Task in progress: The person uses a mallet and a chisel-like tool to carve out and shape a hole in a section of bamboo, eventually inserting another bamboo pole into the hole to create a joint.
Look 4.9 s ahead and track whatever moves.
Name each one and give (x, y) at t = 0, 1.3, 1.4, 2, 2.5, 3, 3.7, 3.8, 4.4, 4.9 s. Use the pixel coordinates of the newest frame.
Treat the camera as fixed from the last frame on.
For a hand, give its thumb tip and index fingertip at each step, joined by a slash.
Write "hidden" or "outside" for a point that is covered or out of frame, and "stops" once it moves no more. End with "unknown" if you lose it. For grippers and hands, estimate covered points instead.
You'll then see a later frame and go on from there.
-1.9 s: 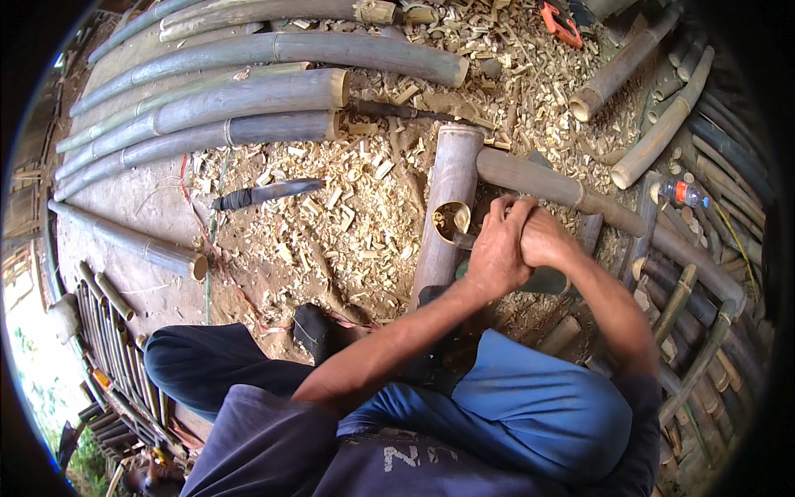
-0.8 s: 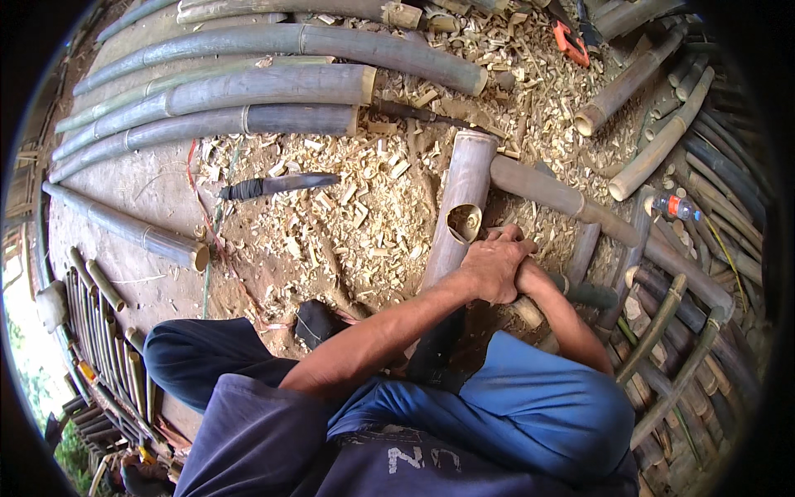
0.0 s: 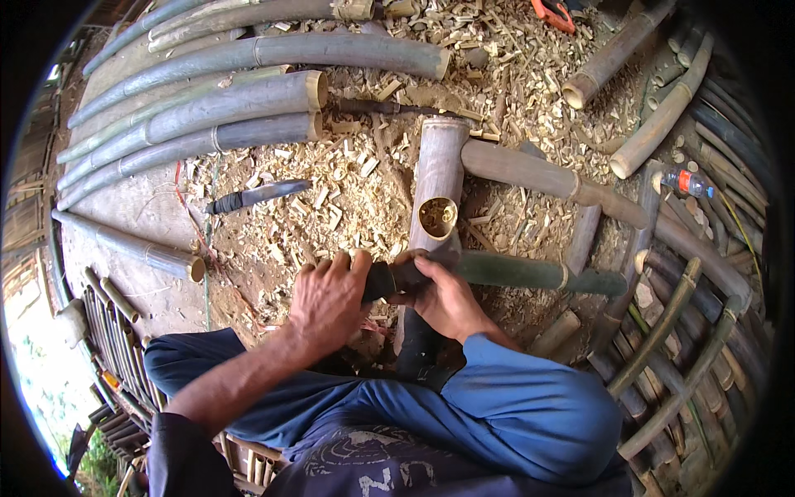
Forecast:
curved carving knife with black-wrapped wooden handle: (383, 281) (373, 242) (395, 222) (413, 215) (489, 259) (481, 170) (512, 213) (507, 199) (500, 234) (447, 277)
left hand: (361, 298)/(356, 265) (353, 262)/(347, 250) (366, 233)/(361, 224) (380, 224)/(378, 216) (493, 303)/(540, 274) (493, 205)/(484, 137) (509, 235)/(550, 187) (504, 219)/(535, 155) (508, 251)/(519, 176) (457, 300)/(497, 273)
right hand: (424, 256)/(401, 259) (411, 220)/(397, 226) (433, 216)/(417, 217) (433, 206)/(423, 207) (464, 273)/(463, 258) (476, 182)/(477, 175) (509, 211)/(515, 191) (503, 201)/(504, 179) (491, 225)/(485, 219) (450, 270)/(449, 252)

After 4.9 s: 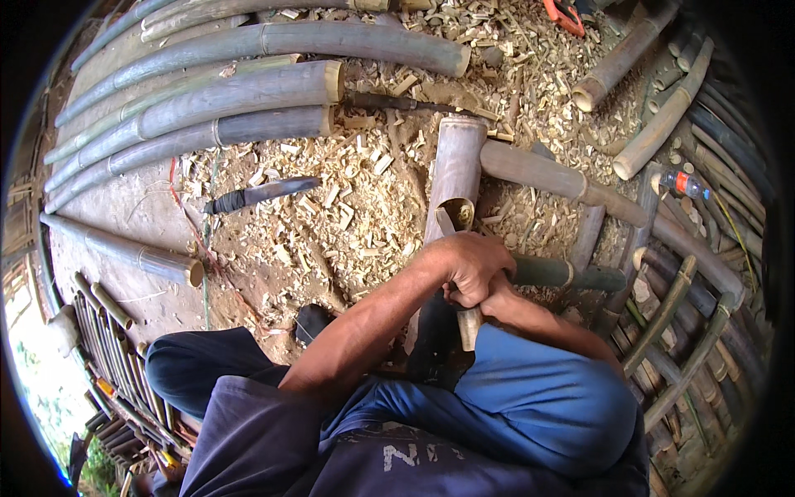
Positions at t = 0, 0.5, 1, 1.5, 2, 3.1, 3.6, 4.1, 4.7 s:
curved carving knife with black-wrapped wooden handle: (458, 276) (492, 284) (427, 306) (416, 284) (470, 292) (457, 239) (507, 229) (505, 233) (510, 264)
left hand: (472, 301)/(509, 272) (497, 303)/(530, 259) (417, 343)/(406, 294) (398, 323)/(379, 288) (483, 325)/(452, 314) (455, 253)/(455, 251) (516, 253)/(565, 211) (529, 238)/(522, 165) (508, 280)/(531, 220)
right hand: (460, 269)/(457, 250) (463, 276)/(466, 247) (468, 269)/(446, 275) (446, 254)/(427, 264) (468, 243)/(460, 262) (468, 217)/(445, 210) (503, 234)/(506, 212) (514, 231)/(508, 215) (482, 259)/(477, 234)

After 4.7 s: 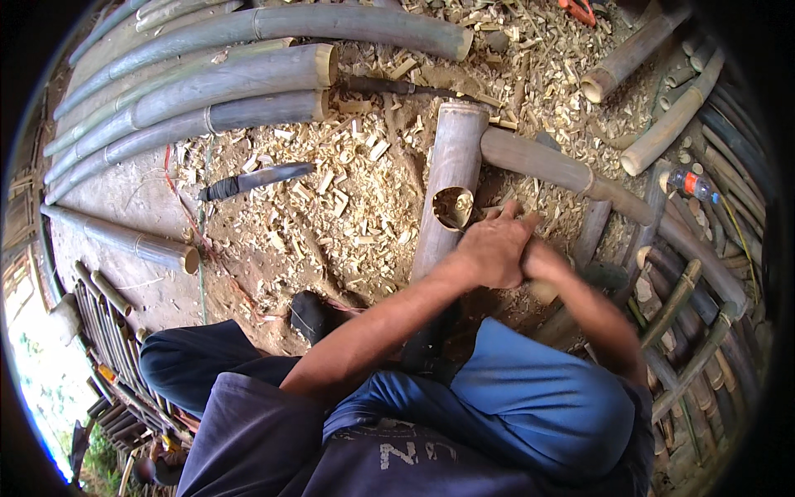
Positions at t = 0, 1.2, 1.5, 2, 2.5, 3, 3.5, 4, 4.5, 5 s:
curved carving knife with black-wrapped wooden handle: (512, 258) (557, 100) stops
long dark metal chisel: (402, 87) (422, 87) (409, 89) (402, 78) (490, 172) (495, 251) (498, 235) (501, 213) (518, 180) (490, 218)
thick pale wooden club mallet: (555, 328) (555, 328) (555, 328) (551, 325) (559, 335) (569, 323) (576, 298) (567, 282) (626, 283) (579, 249)
left hand: (509, 276)/(536, 215) (396, 104)/(404, 70) (380, 94)/(379, 75) (374, 4)/(372, 5) (506, 137)/(521, 135) (516, 271)/(511, 256) (524, 250)/(519, 236) (530, 235)/(527, 215) (557, 203)/(543, 197) (526, 243)/(527, 231)
right hand: (484, 251)/(480, 225) (562, 111)/(564, 98) (550, 149)/(559, 129) (537, 323)/(550, 322) (547, 336)/(561, 327) (538, 353)/(540, 322) (526, 333)/(575, 302) (515, 329)/(561, 292) (571, 297)/(613, 272) (540, 303)/(592, 253)

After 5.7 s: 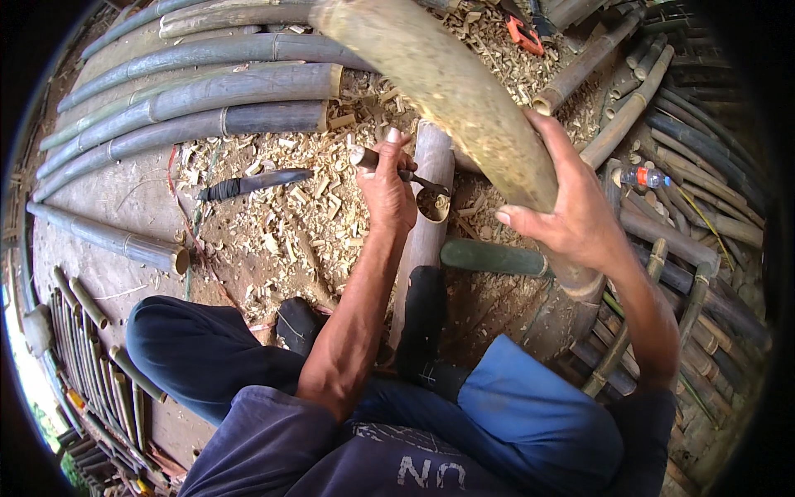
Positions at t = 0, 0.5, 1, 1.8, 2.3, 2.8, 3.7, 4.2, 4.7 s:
long dark metal chisel: (395, 170) (413, 188) (414, 200) (409, 199) (403, 196) (402, 198) (405, 181) (406, 171) (403, 178)
thick pale wooden club mallet: (472, 118) (404, 142) (460, 141) (443, 146) (431, 137) (402, 148) (456, 182) (482, 120) (437, 128)
left hand: (393, 134)/(401, 145) (426, 159)/(412, 142) (437, 188)/(446, 190) (426, 182)/(423, 200) (418, 179)/(418, 188) (421, 182)/(410, 159) (459, 188)/(456, 173) (409, 138)/(405, 161) (414, 163)/(407, 150)
right hand: (506, 214)/(525, 112) (504, 217)/(465, 100) (513, 224)/(513, 121) (504, 215)/(489, 122) (502, 218)/(481, 116) (491, 229)/(453, 115) (515, 243)/(488, 146) (536, 228)/(541, 109) (509, 225)/(489, 112)

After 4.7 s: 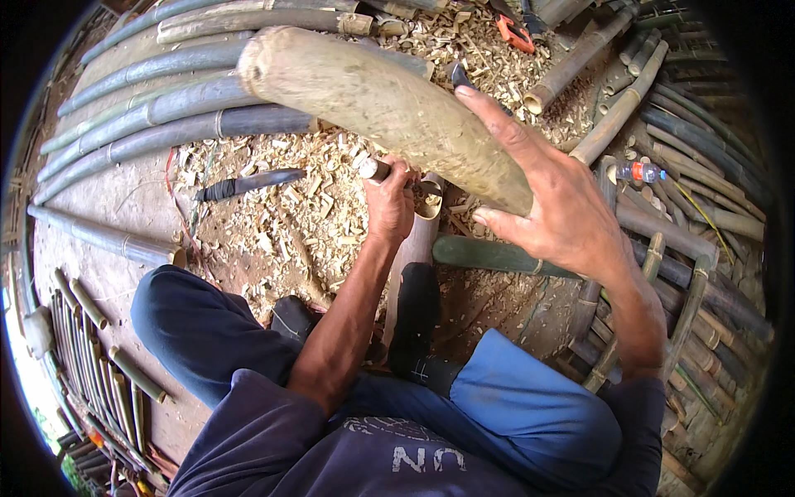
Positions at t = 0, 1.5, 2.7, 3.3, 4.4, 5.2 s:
long dark metal chisel: (393, 175) hidden (361, 220) stops
thick pale wooden club mallet: (416, 121) (448, 171) (557, 279) stops
long thick blue-grey bamboo pole: (169, 107) (169, 107) (169, 107) (176, 109) (167, 3) (611, 36)
left hand: (404, 160)/(398, 148) (436, 177)/(431, 166) (304, 8)/(308, 7) (166, 109)/(172, 123) unknown
right hand: (494, 216)/(466, 102) (497, 251)/(483, 155) (430, 131)/(423, 97) (330, 107)/(325, 66) (421, 236)/(440, 178) (445, 219)/(438, 170)

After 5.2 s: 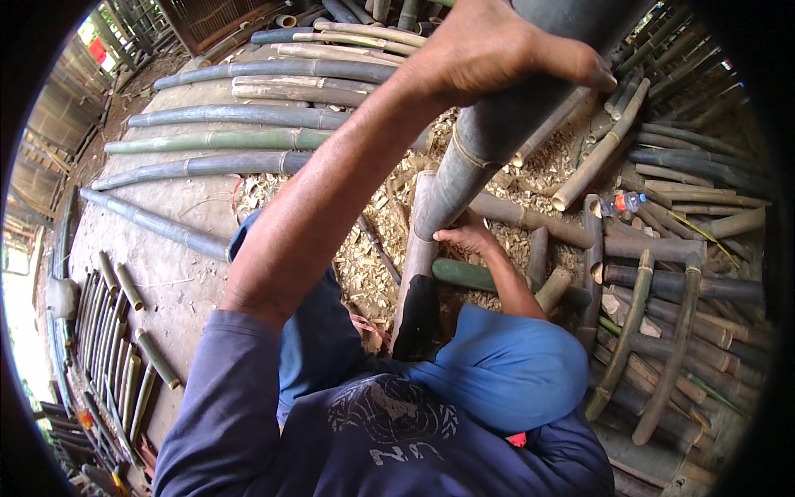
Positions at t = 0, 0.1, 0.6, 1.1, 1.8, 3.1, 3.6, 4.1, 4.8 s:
long thick blue-grey bamboo pole: (528, 81) (538, 83) (531, 112) (543, 186) (537, 214) (493, 110) (362, 17) (468, 62) (553, 80)
left hand: (625, 72)/(586, 38) (629, 85)/(593, 52) (524, 158)/(519, 98) (561, 221)/(561, 153) (532, 209)/(555, 171) (565, 179)/(559, 114) (489, 141)/(469, 88) (564, 141)/(538, 101) (554, 135)/(565, 89)
right hand: (437, 237)/(433, 205) (435, 237)/(432, 205) (539, 112)/(545, 65) (538, 248)/(534, 196) (530, 248)/(526, 198) (597, 103)/(586, 16) (509, 68)/(594, 13) (547, 77)/(610, 26) (568, 41)/(630, 45)

